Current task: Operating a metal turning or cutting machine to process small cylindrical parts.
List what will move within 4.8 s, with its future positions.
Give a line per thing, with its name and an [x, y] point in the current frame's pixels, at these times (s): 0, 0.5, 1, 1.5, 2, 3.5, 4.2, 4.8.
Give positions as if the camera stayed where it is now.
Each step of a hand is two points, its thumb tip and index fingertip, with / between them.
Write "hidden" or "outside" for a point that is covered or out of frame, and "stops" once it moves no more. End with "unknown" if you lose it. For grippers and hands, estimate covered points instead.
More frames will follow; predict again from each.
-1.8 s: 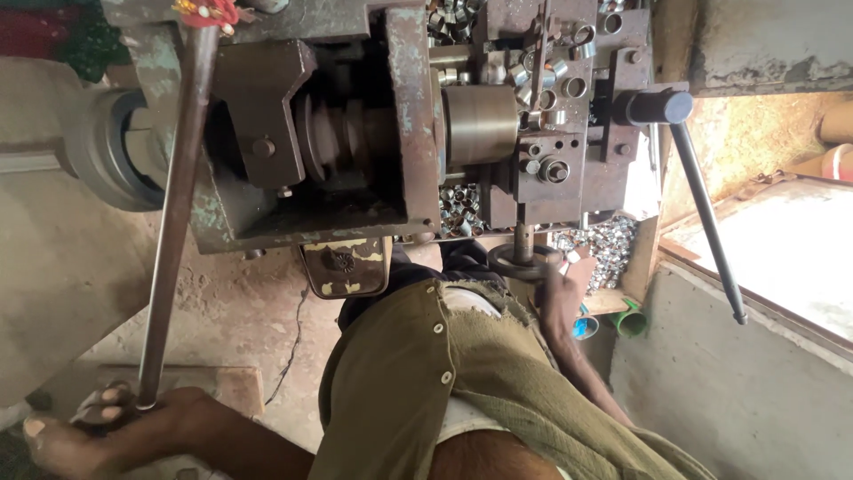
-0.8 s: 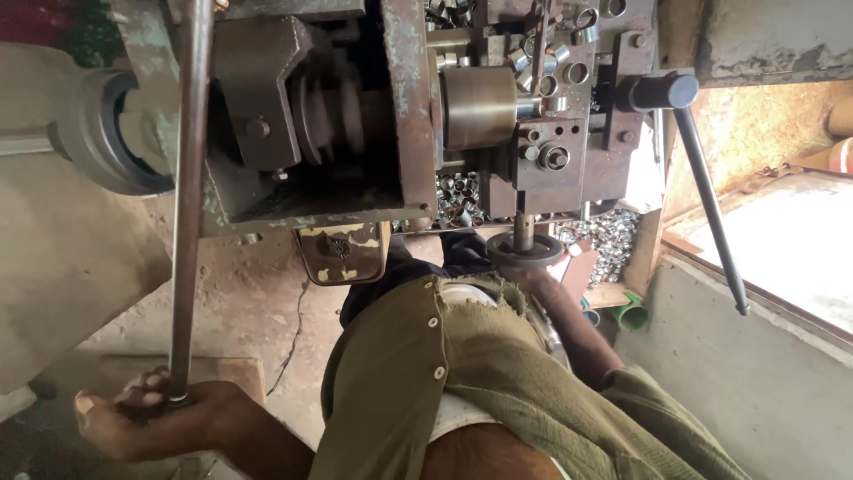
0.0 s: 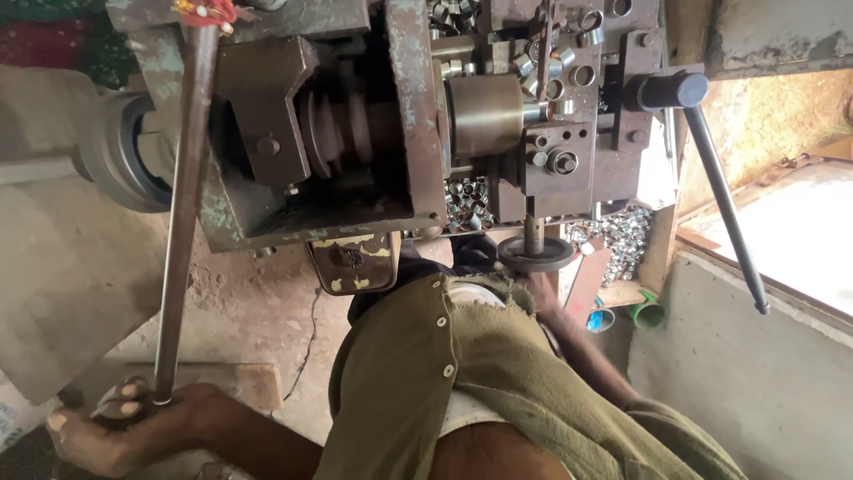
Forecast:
left hand: [129, 387]/[70, 414] [131, 391]/[81, 423] [132, 388]/[77, 425] [137, 376]/[79, 408] [151, 389]/[103, 419] [136, 383]/[76, 422] [160, 378]/[108, 409] [135, 384]/[80, 434]
right hand: [511, 264]/[511, 254] [598, 244]/[557, 257] [588, 242]/[562, 272] [558, 268]/[546, 264] [524, 257]/[512, 249] [559, 247]/[536, 263] [520, 259]/[505, 250] [554, 271]/[545, 266]

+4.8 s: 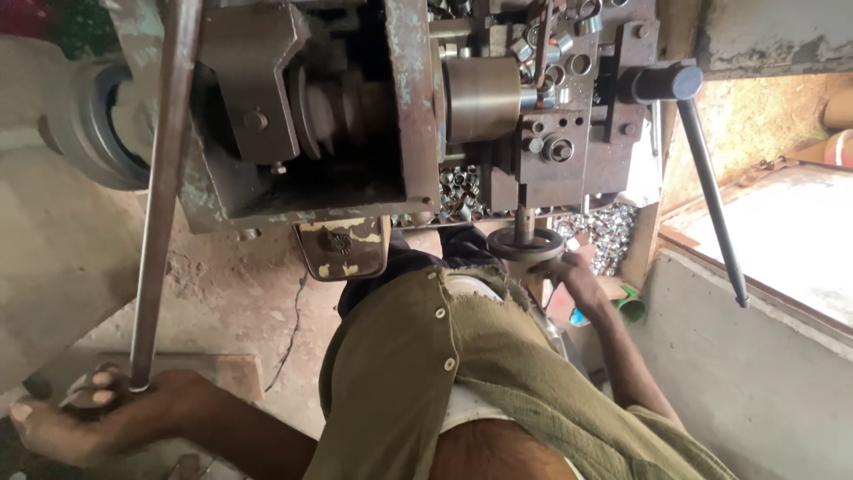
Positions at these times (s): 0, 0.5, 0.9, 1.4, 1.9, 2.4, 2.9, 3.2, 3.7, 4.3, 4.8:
left hand: [109, 375]/[48, 428] [111, 374]/[49, 421] [130, 375]/[60, 424] [119, 369]/[57, 422] [115, 371]/[53, 409] [99, 372]/[37, 414] [107, 372]/[45, 418] [103, 381]/[44, 410] [111, 368]/[44, 408] [109, 366]/[49, 410] [116, 369]/[41, 419]
right hand: [542, 263]/[533, 259] [567, 243]/[543, 241] [587, 235]/[547, 251] [514, 249]/[517, 244] [509, 255]/[500, 251] [506, 262]/[504, 245] [533, 246]/[520, 261] [589, 237]/[547, 239] [557, 243]/[536, 259] [505, 255]/[493, 246] [513, 270]/[508, 249]

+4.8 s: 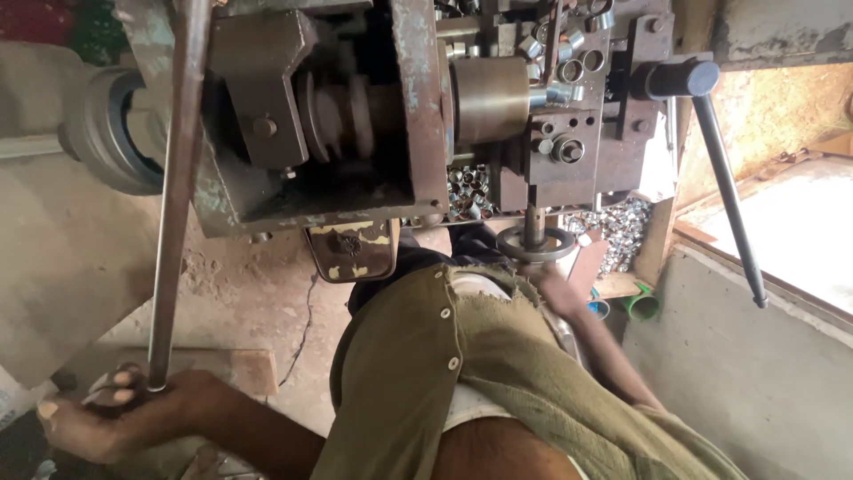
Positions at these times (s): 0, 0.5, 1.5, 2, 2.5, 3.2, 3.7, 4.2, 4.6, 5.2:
left hand: [135, 370]/[66, 418] [137, 367]/[68, 409] [119, 370]/[66, 410] [152, 373]/[94, 408] [134, 380]/[70, 423] [135, 378]/[73, 410] [137, 384]/[70, 412] [132, 375]/[78, 411] [146, 368]/[84, 409] [116, 372]/[64, 410]
right hand: [524, 271]/[518, 249] [566, 244]/[541, 255] [512, 250]/[512, 245] [527, 250]/[504, 242] [520, 263]/[510, 253] [564, 250]/[539, 254] [602, 239]/[569, 263] [507, 252]/[512, 251] [514, 265]/[510, 251] [535, 261]/[528, 253]

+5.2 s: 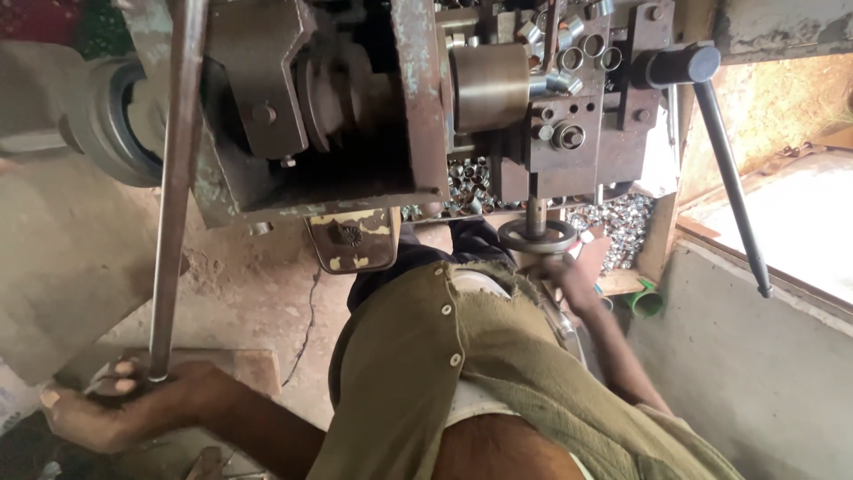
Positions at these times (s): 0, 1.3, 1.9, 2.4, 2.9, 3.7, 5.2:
long steel lever: [175, 184] [183, 191] [195, 191] [176, 189] [183, 188] [183, 190] [232, 312]
round metal handwheel: [537, 235] [538, 240] [533, 234] [537, 238] [539, 237] [537, 234] [519, 208]
left hand: [116, 368]/[65, 405] [125, 368]/[73, 398] [157, 367]/[109, 402] [118, 366]/[59, 404] [124, 367]/[72, 402] [117, 365]/[72, 400] [265, 353]/[235, 352]
right hand: [535, 259]/[528, 251] [503, 246]/[513, 242] [519, 245]/[507, 243] [553, 254]/[545, 243] [596, 233]/[560, 253] [514, 244]/[522, 235] [555, 213]/[549, 203]

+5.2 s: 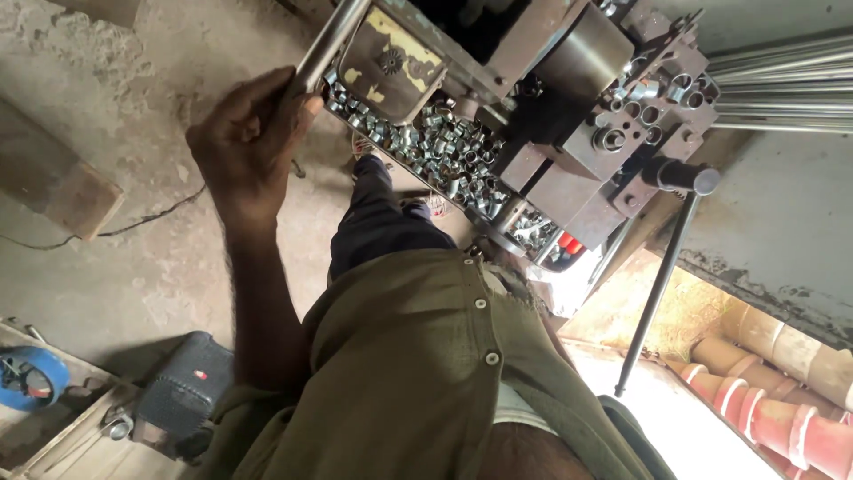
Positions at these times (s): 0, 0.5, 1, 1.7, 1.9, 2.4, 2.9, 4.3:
long steel lever: [333, 35] [368, 57] [369, 39] outside outside outside outside outside
left hand: [312, 99]/[288, 70] [338, 142]/[315, 104] [336, 111]/[313, 83] [318, 89]/[303, 66] [338, 85]/[336, 51] [312, 95]/[328, 68] [323, 76]/[328, 78] [335, 79]/[329, 65]
right hand: [518, 268]/[514, 262] [507, 246]/[506, 241] [502, 239]/[506, 236] [486, 240]/[496, 242] [470, 234]/[483, 239] [477, 235]/[492, 245] [542, 285]/[554, 284] [649, 155]/[669, 110]

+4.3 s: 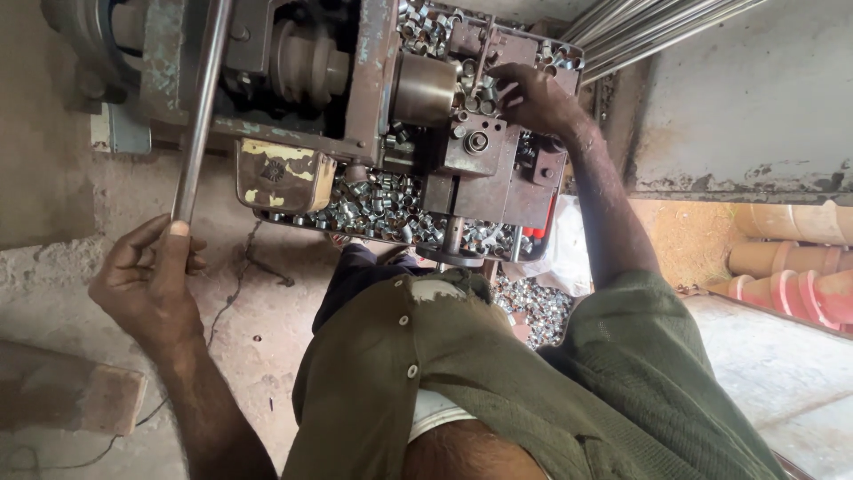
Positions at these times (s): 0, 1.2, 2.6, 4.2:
long steel lever: [204, 100] [195, 139] [189, 162] [230, 124]
left hand: [179, 225]/[172, 217] [177, 235]/[169, 232] [173, 258]/[166, 251] outside
right hand: [501, 118]/[488, 77] [466, 109]/[462, 79] [561, 107]/[564, 120] unknown

